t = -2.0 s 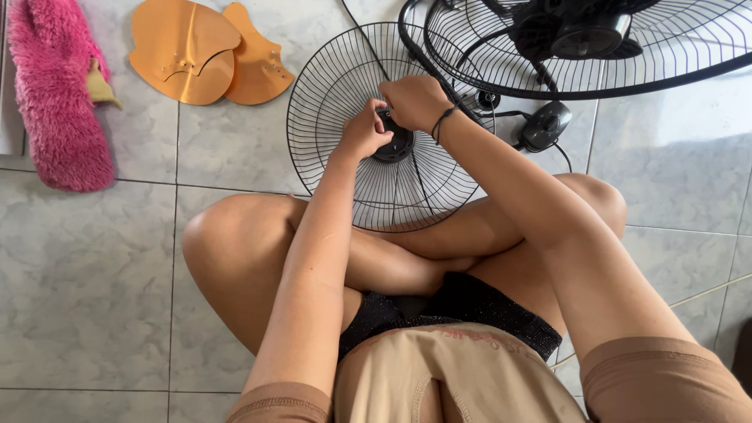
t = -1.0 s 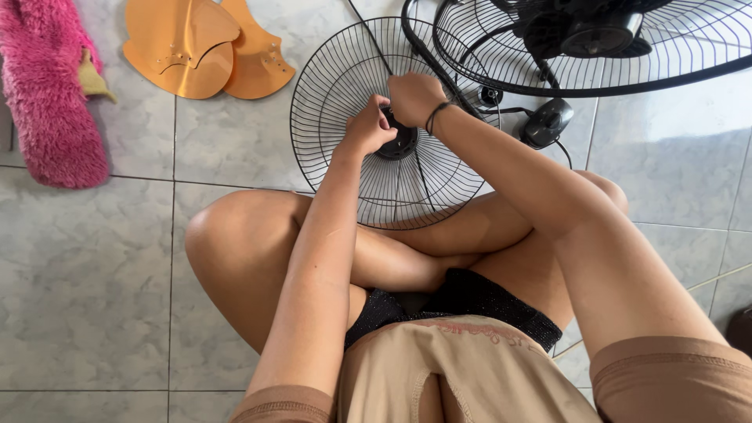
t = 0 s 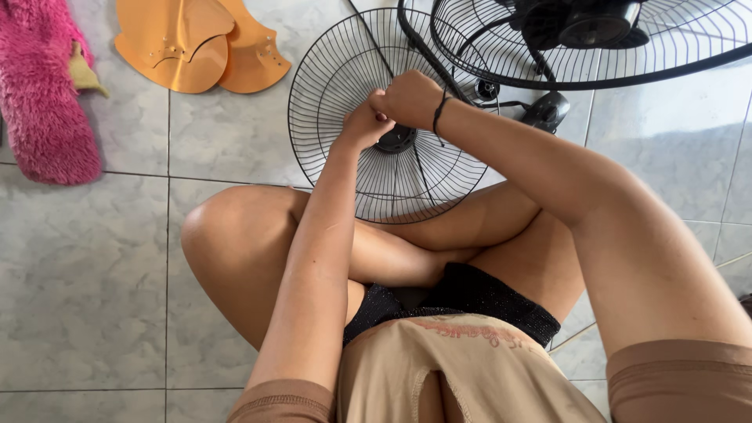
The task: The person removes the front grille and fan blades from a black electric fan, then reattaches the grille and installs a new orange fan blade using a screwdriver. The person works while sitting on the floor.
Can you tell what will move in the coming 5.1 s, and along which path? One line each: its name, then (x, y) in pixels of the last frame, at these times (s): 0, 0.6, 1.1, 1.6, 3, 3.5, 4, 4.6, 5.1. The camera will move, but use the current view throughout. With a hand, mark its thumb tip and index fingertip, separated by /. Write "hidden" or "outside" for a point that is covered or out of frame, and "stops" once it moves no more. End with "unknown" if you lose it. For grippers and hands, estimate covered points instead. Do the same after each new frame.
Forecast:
right hand: (391, 108)/(383, 97) (388, 91)/(415, 105) (394, 101)/(409, 87) (402, 100)/(399, 97) (403, 95)/(404, 83) (408, 102)/(406, 111) (393, 95)/(404, 81) (398, 108)/(392, 93) (402, 104)/(400, 93)

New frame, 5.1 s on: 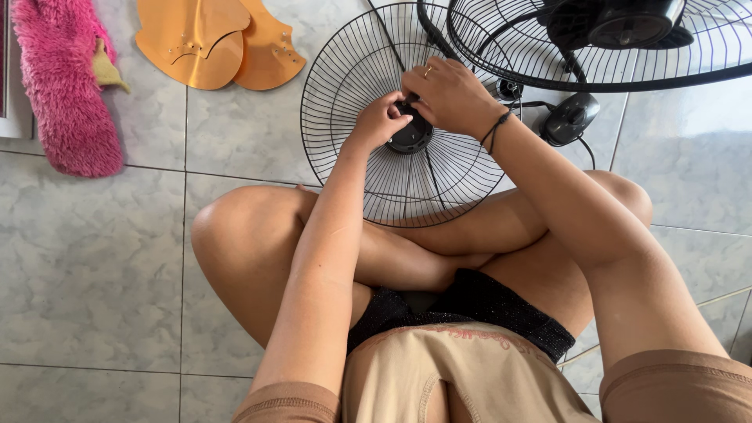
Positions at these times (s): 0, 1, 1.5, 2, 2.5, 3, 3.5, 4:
black-handled screwdriver: (411, 100) (408, 103) (407, 104) (406, 105) (445, 100) (433, 111) stops
left hand: (409, 121)/(403, 101) (402, 118)/(396, 96) (404, 119)/(397, 104) (403, 118)/(393, 104) (399, 108)/(396, 102) (400, 103)/(389, 104) (399, 100)/(386, 95) (401, 95)/(391, 96)
right hand: (415, 105)/(414, 93) (410, 111)/(409, 105) (410, 97)/(417, 88) (420, 107)/(416, 111) (444, 108)/(444, 96) (427, 121)/(427, 118) stops

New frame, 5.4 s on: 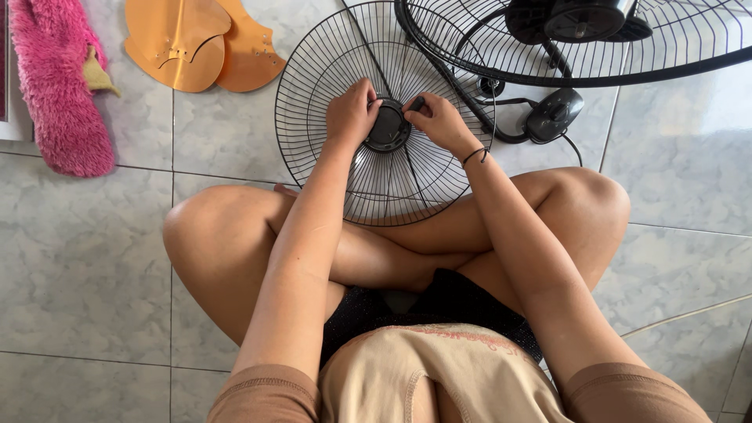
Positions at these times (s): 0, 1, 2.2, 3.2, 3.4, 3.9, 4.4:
black-handled screwdriver: (414, 107) (420, 100) (390, 119) hidden hidden hidden hidden
left hand: (380, 101)/(368, 98) (385, 114)/(381, 109) (371, 120)/(358, 107) (366, 119)/(363, 108) (369, 118)/(362, 107) (373, 123)/(364, 109) (362, 120)/(366, 105)
right hand: (408, 117)/(408, 113) (424, 89)/(424, 91) (384, 130)/(386, 118) (368, 144)/(365, 126) (372, 135)/(363, 130) (372, 143)/(367, 136) (373, 136)/(376, 125)

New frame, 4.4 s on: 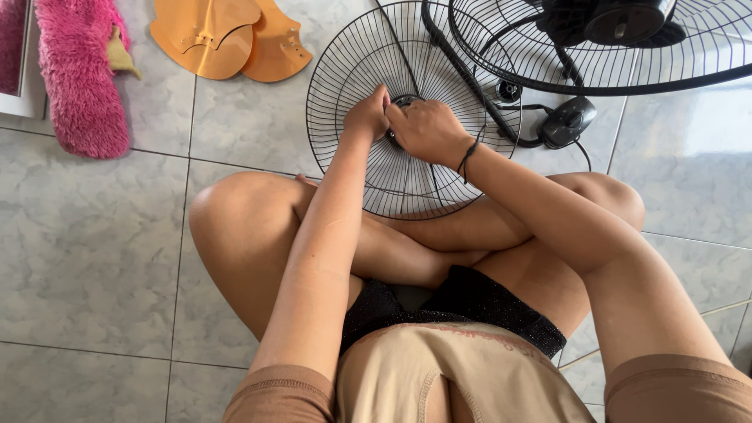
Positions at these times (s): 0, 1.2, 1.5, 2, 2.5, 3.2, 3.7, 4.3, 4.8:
black-handled screwdriver: hidden hidden (411, 161) (421, 169) (423, 130) hidden hidden (427, 104) (456, 97)
left hand: (380, 117)/(385, 103) (380, 121)/(384, 105) (394, 120)/(384, 105) (398, 121)/(387, 107) (398, 121)/(387, 108) (395, 121)/(386, 106) (397, 120)/(386, 105) (391, 119)/(382, 109) (389, 141)/(392, 132)
right hand: (397, 129)/(400, 119) (401, 133)/(402, 124) (411, 145)/(407, 145) (417, 178)/(428, 164) (414, 133)/(425, 130) (404, 130)/(407, 117) (400, 126)/(398, 128) (427, 113)/(426, 89) (459, 92)/(470, 72)

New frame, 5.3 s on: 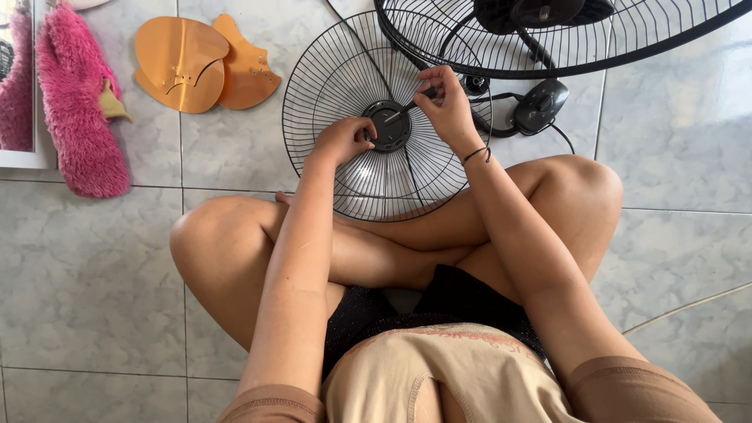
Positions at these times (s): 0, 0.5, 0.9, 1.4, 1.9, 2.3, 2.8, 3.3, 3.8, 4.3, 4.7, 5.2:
small round black wire fan grille: (387, 119) (387, 119) (386, 120) (383, 121) (383, 121) (382, 123) (382, 123) (382, 123) (382, 124) (379, 125) (378, 125) (367, 126)
black-handled screwdriver: (414, 105) (413, 106) (411, 108) (409, 109) (408, 110) (408, 112) (408, 112) (407, 113) (405, 114) (404, 107) (409, 110) (410, 121)
left hand: (371, 150)/(369, 141) (370, 146)/(366, 140) (374, 145)/(363, 142) (372, 140)/(364, 146) (367, 149)/(365, 139) (365, 147)/(362, 142) (368, 148)/(361, 145) (367, 143)/(365, 140) (362, 149)/(363, 142) (382, 139)/(372, 134) (386, 165)/(378, 150) (384, 168)/(370, 148)
right hand: (416, 98)/(422, 79) (417, 100)/(421, 80) (414, 101)/(418, 82) (414, 101)/(417, 83) (412, 103)/(415, 84) (412, 104)/(415, 87) (411, 106)/(414, 90) (410, 107)/(411, 94) (409, 107)/(410, 94) (409, 98)/(414, 88) (418, 86)/(417, 87) (412, 93)/(412, 94)

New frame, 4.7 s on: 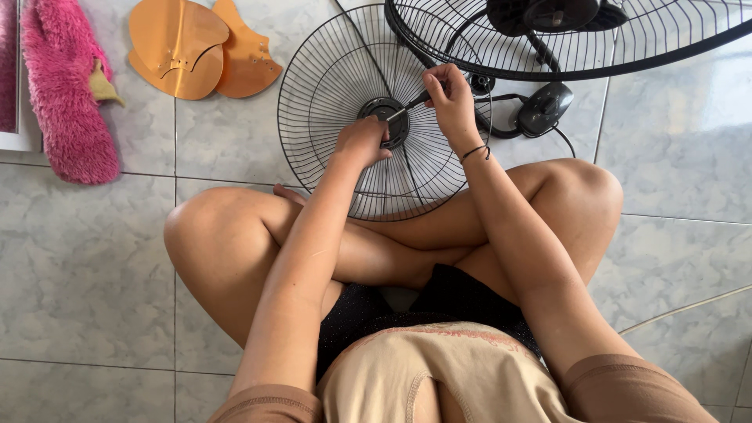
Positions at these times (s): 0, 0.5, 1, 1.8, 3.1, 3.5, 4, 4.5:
small round black wire fan grille: (383, 115) (371, 115) (364, 112) (239, 69) (255, 61) (233, 65) (315, 38) outside
black-handled screwdriver: (416, 101) (417, 113) (423, 119) (451, 120) (396, 141) (399, 147) (409, 131) (381, 108)
left hand: (389, 157)/(382, 142) (387, 160)/(373, 139) (380, 158)/(367, 136) (291, 52)/(274, 67) (232, 36)/(265, 30) (236, 40)/(275, 44) (239, 28)/outside (213, 89)/(245, 64)
right hand: (427, 77)/(426, 77) (421, 84)/(421, 85) (420, 94)/(417, 90) (437, 86)/(428, 81) (389, 111)/(385, 118) (383, 129)/(378, 125) (399, 99)/(397, 98) (370, 61)/(366, 45)

